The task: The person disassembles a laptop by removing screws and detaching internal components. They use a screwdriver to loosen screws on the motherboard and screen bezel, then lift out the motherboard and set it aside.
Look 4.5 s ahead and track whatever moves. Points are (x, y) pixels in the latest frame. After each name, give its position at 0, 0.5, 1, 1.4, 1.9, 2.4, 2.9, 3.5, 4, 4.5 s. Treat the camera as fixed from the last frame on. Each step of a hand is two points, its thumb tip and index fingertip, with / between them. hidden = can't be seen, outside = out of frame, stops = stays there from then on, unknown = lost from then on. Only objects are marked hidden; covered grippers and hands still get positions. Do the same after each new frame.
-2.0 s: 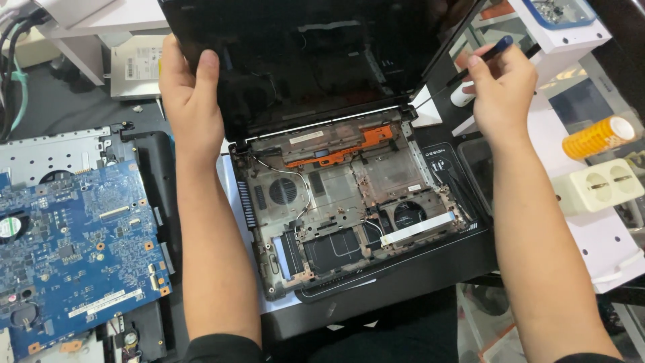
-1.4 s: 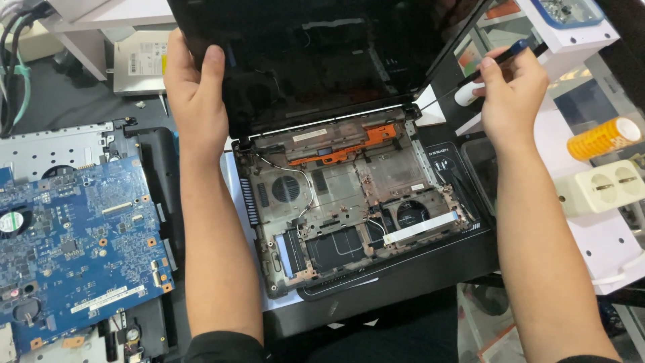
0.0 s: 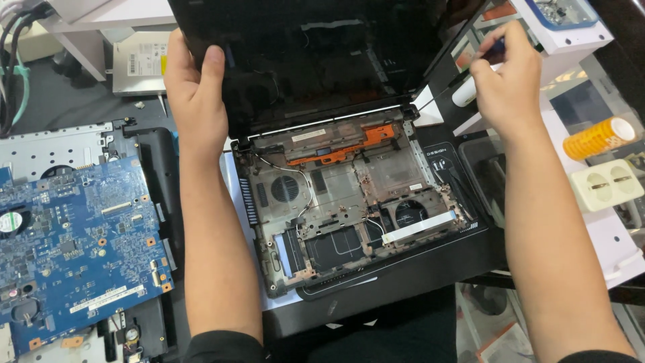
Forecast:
screwdriver with black and blue handle: (464, 75) (463, 71) (464, 68) (465, 72) (480, 82) (432, 108) (352, 85) (387, 103) outside hidden
tiny screw: hidden hidden hidden hidden hidden (365, 116) (266, 76) (238, 84) (227, 86) hidden
left hand: (218, 48)/(212, 29) (218, 48)/(212, 25) (219, 46)/(214, 27) (217, 49)/(211, 26) (219, 49)/(212, 24) (217, 54)/(192, 24) (250, 101)/(242, 79) (238, 92)/(236, 90) (225, 95)/(221, 93) (199, 223)/(200, 222)
right hand: (473, 57)/(488, 49) (470, 51)/(479, 33) (479, 39)/(477, 40) (473, 51)/(472, 59) (486, 63)/(482, 71) (464, 92)/(453, 101) (395, 73)/(379, 84) (408, 62)/(401, 62) (381, 2)/outside (392, 3)/outside

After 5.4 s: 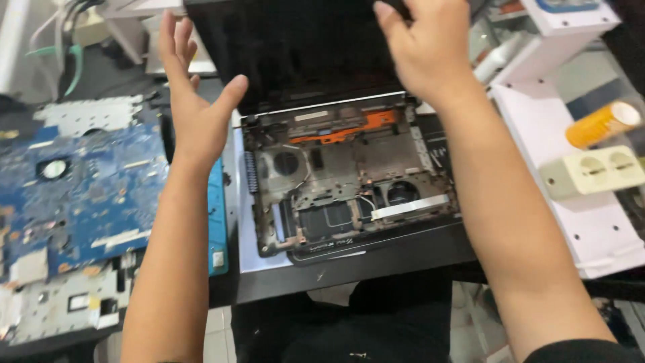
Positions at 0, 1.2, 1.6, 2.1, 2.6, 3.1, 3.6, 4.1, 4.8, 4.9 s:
screwdriver with black and blue handle: hidden (460, 73) (459, 68) (456, 61) stops
left hand: (242, 85)/(178, 23) (246, 57)/(224, 31) (244, 55)/(221, 28) (243, 56)/(222, 31) (244, 53)/(221, 28) (243, 54)/(223, 29) (245, 54)/(224, 29) stops
right hand: (377, 7)/(390, 2) (457, 61)/(485, 50) (451, 60)/(483, 38) (455, 59)/(472, 41) (454, 60)/(476, 37) (455, 61)/(477, 30) (460, 59)/(478, 27) (458, 59)/(474, 30) (458, 58)/(475, 34) (455, 49)/(472, 30)

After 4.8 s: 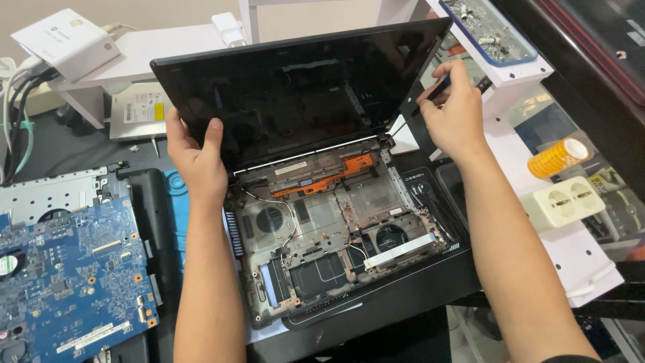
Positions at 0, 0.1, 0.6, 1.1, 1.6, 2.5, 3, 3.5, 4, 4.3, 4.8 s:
screwdriver with black and blue handle: (422, 104) (422, 104) (420, 100) (420, 97) (422, 103) (422, 103) (422, 102) (438, 97) (316, 108) (299, 108) (319, 51)
black laptop chassis with screen: (311, 162) (312, 162) (312, 161) (313, 162) (312, 163) (310, 163) (313, 161) (308, 162) (289, 172) stops
tiny screw: hidden hidden hidden hidden hidden hidden hidden (347, 130) (220, 136) (210, 139) (212, 149)
left hand: (217, 119)/(194, 98) (217, 118)/(193, 97) (218, 118)/(192, 96) (218, 117)/(194, 96) (218, 118)/(193, 97) (217, 118)/(191, 96) (220, 118)/(195, 95) (219, 122)/(208, 120) (219, 147)/(215, 127) (214, 146)/(207, 134) (211, 155)/(205, 149)
right hand: (426, 99)/(439, 78) (423, 92)/(436, 75) (421, 82)/(436, 66) (420, 94)/(423, 92) (414, 103)/(410, 102) (396, 127)/(400, 122) (398, 129)/(399, 119) (390, 111)/(397, 106) (268, 117)/(276, 113) (253, 111)/(255, 111) (328, 47)/(313, 23)

